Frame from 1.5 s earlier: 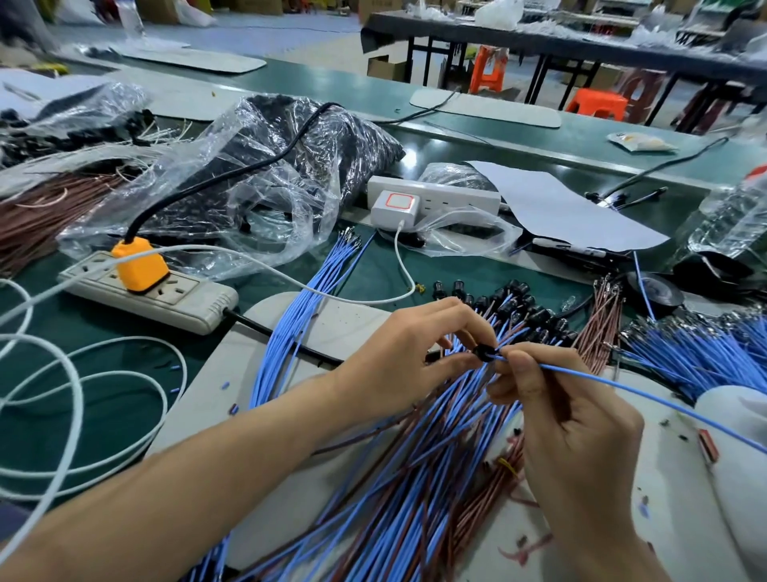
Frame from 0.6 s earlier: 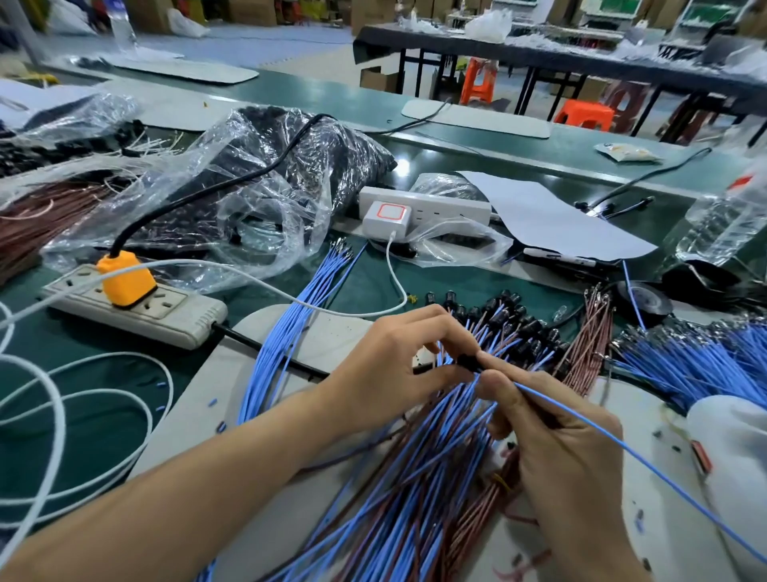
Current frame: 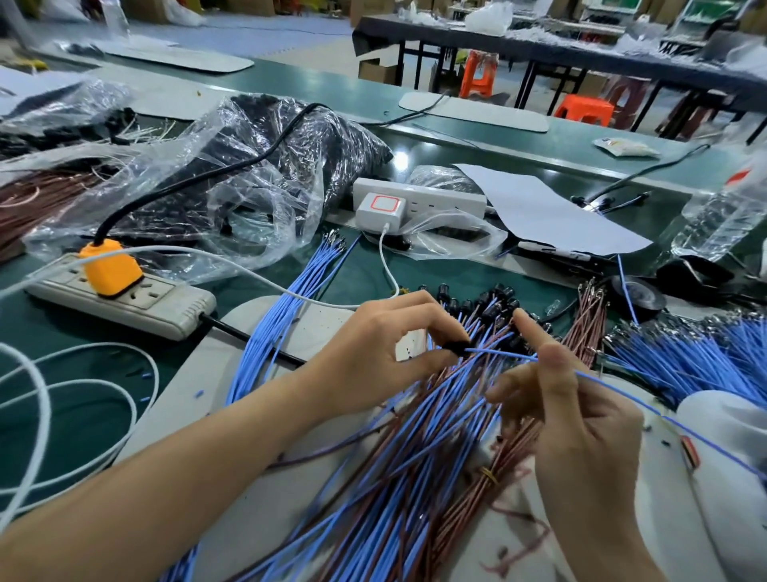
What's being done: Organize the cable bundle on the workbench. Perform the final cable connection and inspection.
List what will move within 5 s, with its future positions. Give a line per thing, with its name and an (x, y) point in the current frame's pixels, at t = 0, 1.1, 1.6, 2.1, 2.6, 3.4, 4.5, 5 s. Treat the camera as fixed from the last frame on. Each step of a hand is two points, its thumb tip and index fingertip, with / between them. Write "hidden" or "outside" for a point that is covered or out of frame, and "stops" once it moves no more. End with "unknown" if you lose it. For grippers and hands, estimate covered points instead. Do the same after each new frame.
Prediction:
black lamp socket: (457, 347) (523, 350) (499, 361) (492, 367) (472, 370) (472, 369) (460, 328) (475, 363)
blue wire: (605, 384) (366, 285) (349, 285) (344, 280) (361, 272) (363, 271) (371, 265) (376, 266)
brown wire: hidden hidden hidden hidden hidden (565, 446) (483, 364) (669, 358)
left hand: (452, 349)/(461, 333) (475, 343)/(481, 291) (477, 359)/(479, 345) (474, 363)/(478, 355) (474, 375)/(477, 353) (478, 380)/(476, 368) (464, 347)/(479, 334) (476, 370)/(495, 347)
right hand: (547, 340)/(518, 310) (510, 350)/(519, 339) (480, 364)/(503, 349) (480, 371)/(491, 357) (472, 364)/(482, 357) (584, 392)/(596, 391) (476, 374)/(478, 371) (702, 340)/(677, 338)

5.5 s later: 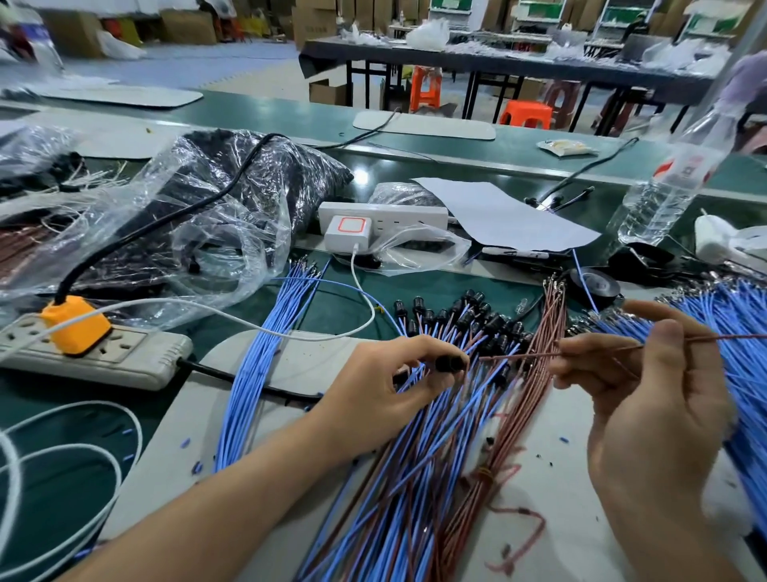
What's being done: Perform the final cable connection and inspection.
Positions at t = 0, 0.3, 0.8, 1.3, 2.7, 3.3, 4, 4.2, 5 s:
black lamp socket: (449, 364) (453, 371) (454, 373) (454, 387) (434, 335) (457, 367) (467, 367) stops
blue wire: (350, 287) (340, 292) (333, 302) (322, 315) (333, 294) (337, 295) (338, 297) (341, 300) (345, 304)
brown wire: (629, 348) (650, 346) (647, 353) (617, 417) (464, 445) (484, 492) (480, 506) (481, 511) (483, 516)
left hand: (448, 372)/(462, 353) (450, 379)/(467, 352) (452, 379)/(469, 347) (464, 393)/(471, 366) (455, 355)/(454, 328) (465, 375)/(478, 350) (470, 375)/(475, 341) (470, 374)/(476, 348) (473, 380)/(477, 358)
right hand: (670, 322)/(632, 307) (645, 328)/(600, 306) (619, 331)/(582, 313) (465, 378)/(444, 336) (454, 414)/(449, 424) (449, 386)/(458, 376) (457, 379)/(454, 376) (463, 386)/(447, 372) (452, 378)/(448, 374)

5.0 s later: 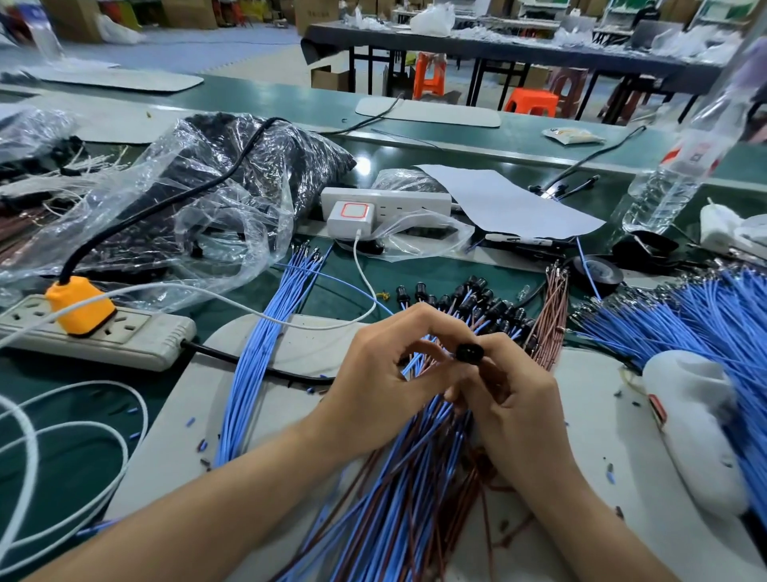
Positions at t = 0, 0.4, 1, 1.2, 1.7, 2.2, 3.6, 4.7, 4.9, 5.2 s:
black lamp socket: (469, 353) (477, 366) (365, 269) (360, 271) (367, 271) (369, 272) (444, 329) (445, 346) (448, 350) (453, 358)
blue wire: (348, 284) (342, 285) (297, 256) (289, 251) (291, 246) (286, 245) (343, 266) (349, 264) (349, 269) (350, 271)
brown wire: (482, 492) (483, 493) (461, 417) (438, 384) (433, 372) hidden (489, 420) (488, 441) (484, 445) (474, 452)
small metal contact: hidden hidden hidden hidden hidden hidden (461, 308) (456, 337) (457, 343) (462, 352)
left hand: (473, 361)/(478, 339) (476, 369)/(473, 346) (386, 275)/(364, 266) (380, 273)/(360, 267) (385, 275)/(369, 267) (391, 277)/(373, 270) (451, 339)/(462, 317) (455, 353)/(459, 347) (456, 352)/(457, 354) (453, 362)/(455, 364)
right hand: (452, 360)/(449, 356) (449, 364)/(447, 355) (440, 246)/(414, 241) (402, 236)/(405, 235) (406, 234)/(405, 241) (393, 231)/(400, 224) (462, 323)/(469, 299) (456, 346)/(456, 335) (461, 350)/(462, 353) (464, 359)/(462, 362)

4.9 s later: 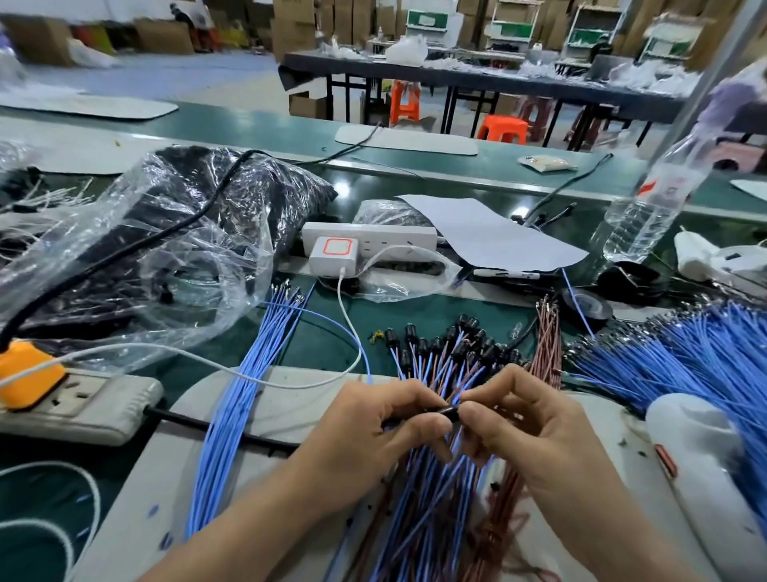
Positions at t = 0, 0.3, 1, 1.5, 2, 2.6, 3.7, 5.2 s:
black lamp socket: (448, 414) (453, 420) (432, 392) (437, 402) (445, 427) (450, 437) (460, 421) hidden
blue wire: (336, 324) (336, 324) (332, 322) (331, 325) (327, 336) (326, 339) (331, 337) hidden
small metal contact: (458, 407) (463, 415) (474, 400) (458, 399) (462, 423) hidden hidden hidden
left hand: (456, 415)/(457, 417) (453, 425)/(455, 425) (446, 398)/(444, 377) (452, 409)/(452, 389) (452, 436)/(451, 421) (459, 440)/(452, 445) (467, 418)/(479, 405) (255, 384)/(270, 364)
right hand: (463, 417)/(463, 417) (466, 426)/(463, 424) (492, 406)/(475, 398) (461, 409)/(453, 393) (467, 440)/(450, 423) (462, 449)/(445, 441) (487, 432)/(425, 416) (538, 367)/(546, 327)

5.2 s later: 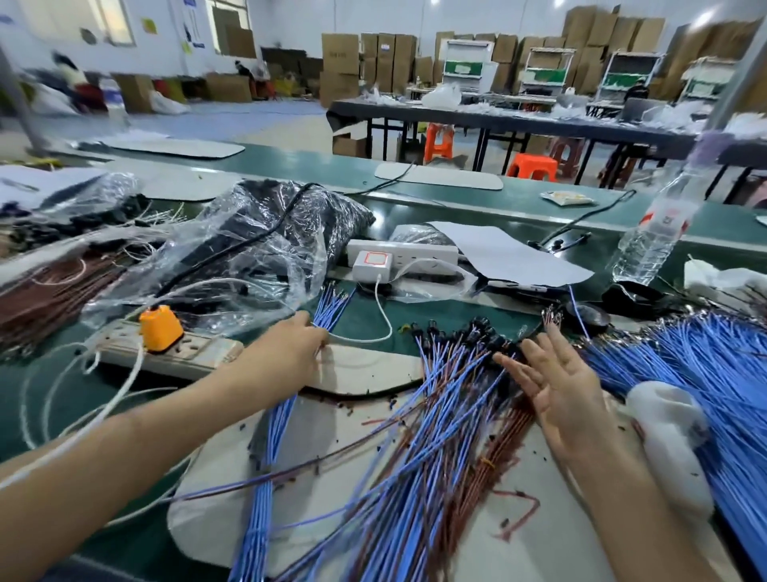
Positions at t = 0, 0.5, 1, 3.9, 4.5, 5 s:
blue wire: hidden hidden (315, 334) (514, 348) (545, 358) (530, 355)
black lamp socket: hidden hidden hidden (310, 394) (423, 384) (425, 381)
left hand: (311, 353)/(322, 342) (290, 323)/(297, 293) (307, 325)/(289, 335) (342, 405)/(336, 417) (455, 386)/(459, 386) (450, 386)/(454, 379)
right hand: (529, 343)/(544, 322) (496, 354)/(483, 357) (471, 360)/(456, 388) (546, 343)/(528, 336) (594, 345)/(578, 344) (460, 363)/(440, 359)

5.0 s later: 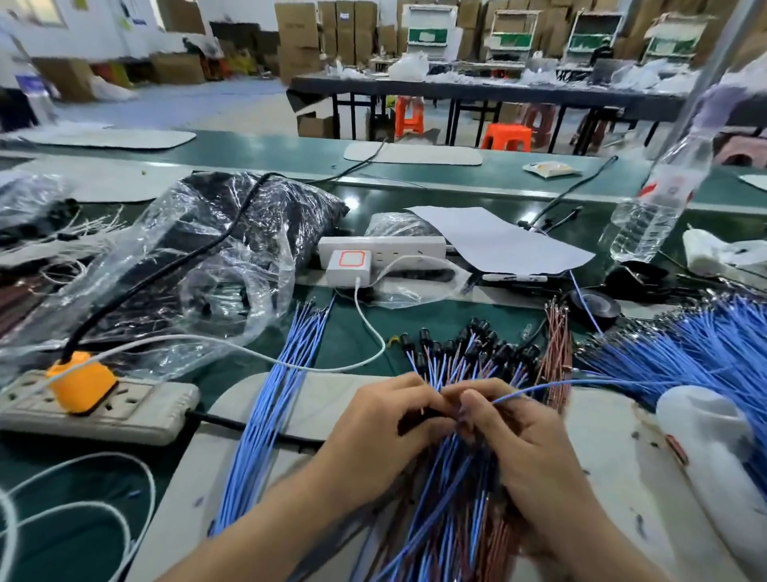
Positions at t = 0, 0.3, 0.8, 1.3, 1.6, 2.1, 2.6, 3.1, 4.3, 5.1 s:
blue wire: (551, 385) (595, 380) (598, 445) (606, 439) (591, 455) (581, 415) (483, 357) (334, 349) (342, 335) (342, 334)
black lamp socket: (422, 416) (433, 388) (442, 396) (450, 409) (459, 414) (464, 410) (469, 407) (474, 403) (468, 407) (462, 422)
left hand: (452, 421)/(456, 411) (445, 408)/(454, 380) (440, 406)/(458, 381) (447, 413)/(467, 390) (454, 418)/(435, 377) (398, 392)/(435, 390) (327, 322)/(321, 309) (454, 409)/(457, 392) (468, 424)/(470, 384) (476, 431)/(468, 418)
right hand: (464, 399)/(439, 393) (556, 358)/(494, 389) (532, 386)/(484, 416) (514, 383)/(478, 430) (474, 396)/(435, 364) (487, 387)/(481, 379) (583, 348)/(603, 345) (457, 412)/(474, 388) (448, 411)/(479, 404) (594, 337)/(589, 352)

